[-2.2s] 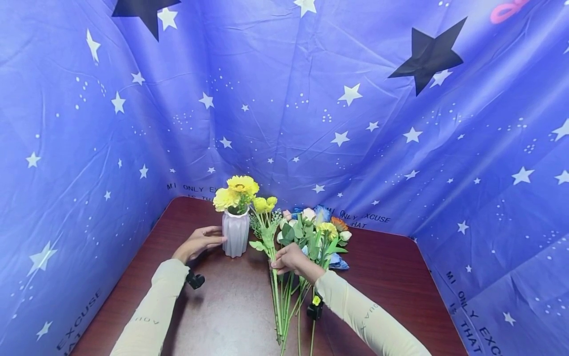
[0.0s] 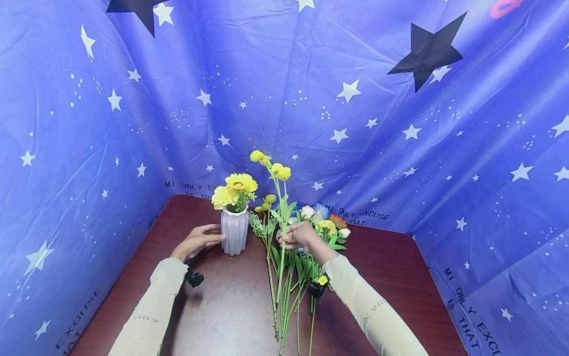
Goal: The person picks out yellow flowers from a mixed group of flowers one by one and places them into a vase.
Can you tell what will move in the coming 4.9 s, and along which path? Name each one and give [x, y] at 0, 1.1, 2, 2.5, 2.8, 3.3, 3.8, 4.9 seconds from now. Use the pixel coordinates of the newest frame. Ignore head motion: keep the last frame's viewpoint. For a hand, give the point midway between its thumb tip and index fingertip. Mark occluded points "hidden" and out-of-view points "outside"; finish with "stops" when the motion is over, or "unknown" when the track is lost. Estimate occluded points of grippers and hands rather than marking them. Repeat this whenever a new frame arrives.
yellow multi-bloom flower stem: [283, 206] [285, 185] [294, 148] [294, 129] [291, 130] [285, 135] [280, 138] [263, 156]
right hand: [289, 238] [286, 218] [286, 184] [281, 167] [276, 167] [272, 171] [266, 175] [255, 192]

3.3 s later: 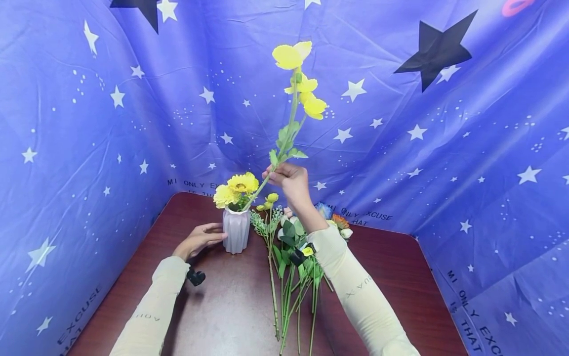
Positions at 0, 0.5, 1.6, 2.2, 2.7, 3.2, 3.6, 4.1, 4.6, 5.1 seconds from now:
yellow multi-bloom flower stem: [289, 133] [283, 137] [266, 155] [262, 161] [269, 161] [262, 165] [254, 168] [255, 164] [249, 168] [250, 169]
right hand: [275, 171] [268, 174] [257, 192] [255, 197] [261, 191] [259, 195] [261, 201] [255, 193] [250, 198] [253, 193]

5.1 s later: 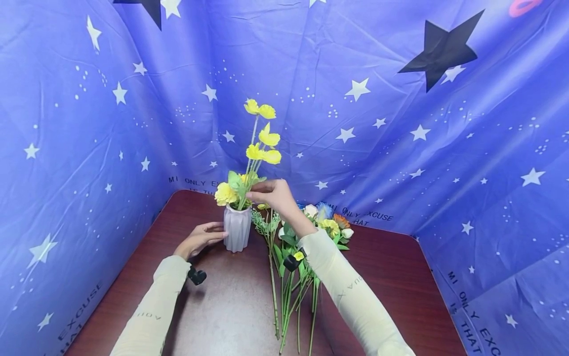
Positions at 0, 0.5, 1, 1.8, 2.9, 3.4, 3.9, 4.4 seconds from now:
yellow multi-bloom flower stem: [252, 168] [242, 168] [236, 175] stops
right hand: [255, 192] [254, 184] [253, 192] [255, 197] [257, 196] [259, 197] [273, 196] [295, 201]

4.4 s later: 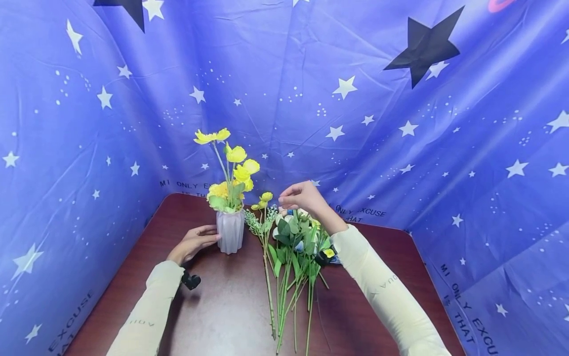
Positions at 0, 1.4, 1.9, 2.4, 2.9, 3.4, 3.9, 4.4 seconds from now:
right hand: [287, 201] [322, 246] [323, 261] [324, 274] [323, 278] [322, 276] [324, 274] [324, 271]

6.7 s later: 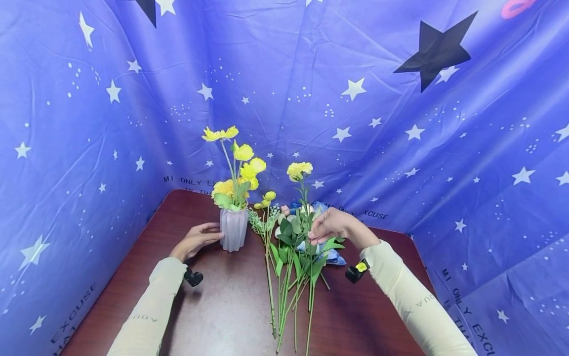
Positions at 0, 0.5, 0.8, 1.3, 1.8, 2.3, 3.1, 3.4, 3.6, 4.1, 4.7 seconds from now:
yellow carnation stem: [307, 214] [305, 196] [305, 180] [302, 164] [305, 150] [308, 144] [290, 153] [286, 151] [284, 152] [280, 158] [282, 157]
right hand: [316, 237] [313, 216] [310, 201] [304, 185] [300, 173] [299, 161] [281, 173] [279, 171] stops

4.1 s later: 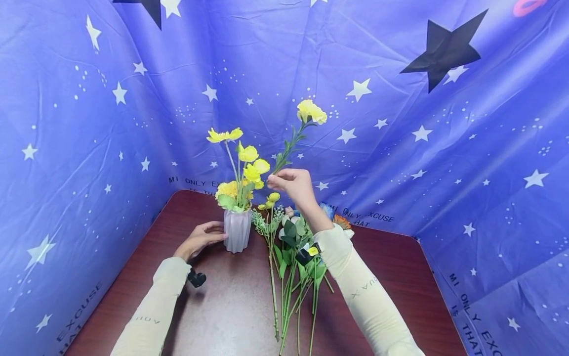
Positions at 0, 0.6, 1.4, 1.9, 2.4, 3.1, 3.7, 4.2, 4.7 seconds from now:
yellow carnation stem: [284, 159] [286, 159] [294, 158] [283, 160] [273, 170] [270, 170] [275, 172] [271, 170] [261, 172]
right hand: [276, 177] [278, 174] [285, 171] [276, 178] [266, 189] [261, 193] [263, 189] [263, 185] [258, 191]

